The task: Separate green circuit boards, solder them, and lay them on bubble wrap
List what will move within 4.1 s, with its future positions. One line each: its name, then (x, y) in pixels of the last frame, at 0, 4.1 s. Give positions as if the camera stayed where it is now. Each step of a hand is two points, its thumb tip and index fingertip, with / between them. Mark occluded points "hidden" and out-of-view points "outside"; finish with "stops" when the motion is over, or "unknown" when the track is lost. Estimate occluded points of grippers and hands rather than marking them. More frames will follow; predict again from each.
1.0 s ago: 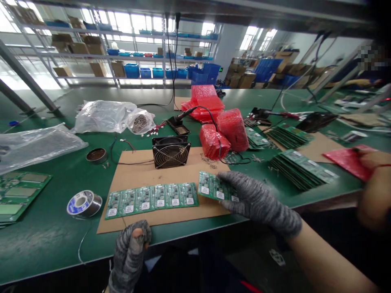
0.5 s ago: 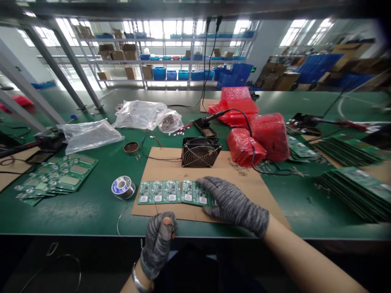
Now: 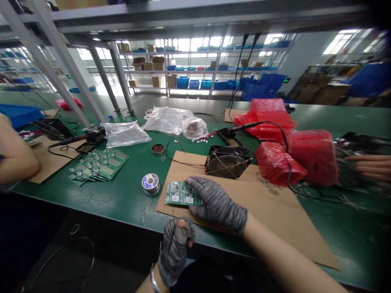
long pink bubble wrap sheet: (313, 156) outside
right hand: (193, 206)/(187, 183) outside

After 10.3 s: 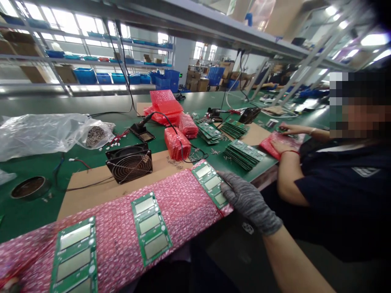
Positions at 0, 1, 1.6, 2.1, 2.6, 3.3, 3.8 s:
long pink bubble wrap sheet: hidden hidden hidden (136, 234) (153, 217) (144, 225) (158, 218)
green circuit board panel with displays: (211, 183) (208, 177) (174, 205) (177, 195) (177, 198) hidden hidden
green circuit board panel with displays: (151, 226) (151, 226) (151, 226) (151, 226) (140, 221) (183, 192) (172, 207)
right hand: (223, 182)/(217, 176) (214, 184)/(210, 169) (177, 229)/(172, 207) (181, 203)/(184, 192) (125, 244)/(134, 209) (188, 188)/(183, 186) (71, 277)/(83, 236)

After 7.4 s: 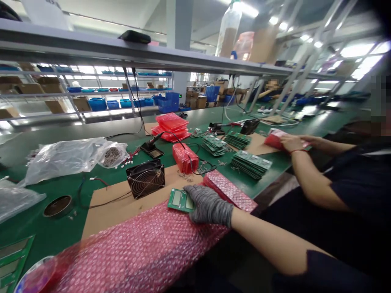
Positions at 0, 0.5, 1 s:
green circuit board panel with displays: (183, 201) (241, 177) (244, 183)
right hand: (192, 215)/(186, 196) (238, 183)/(240, 176) (223, 200)/(220, 184)

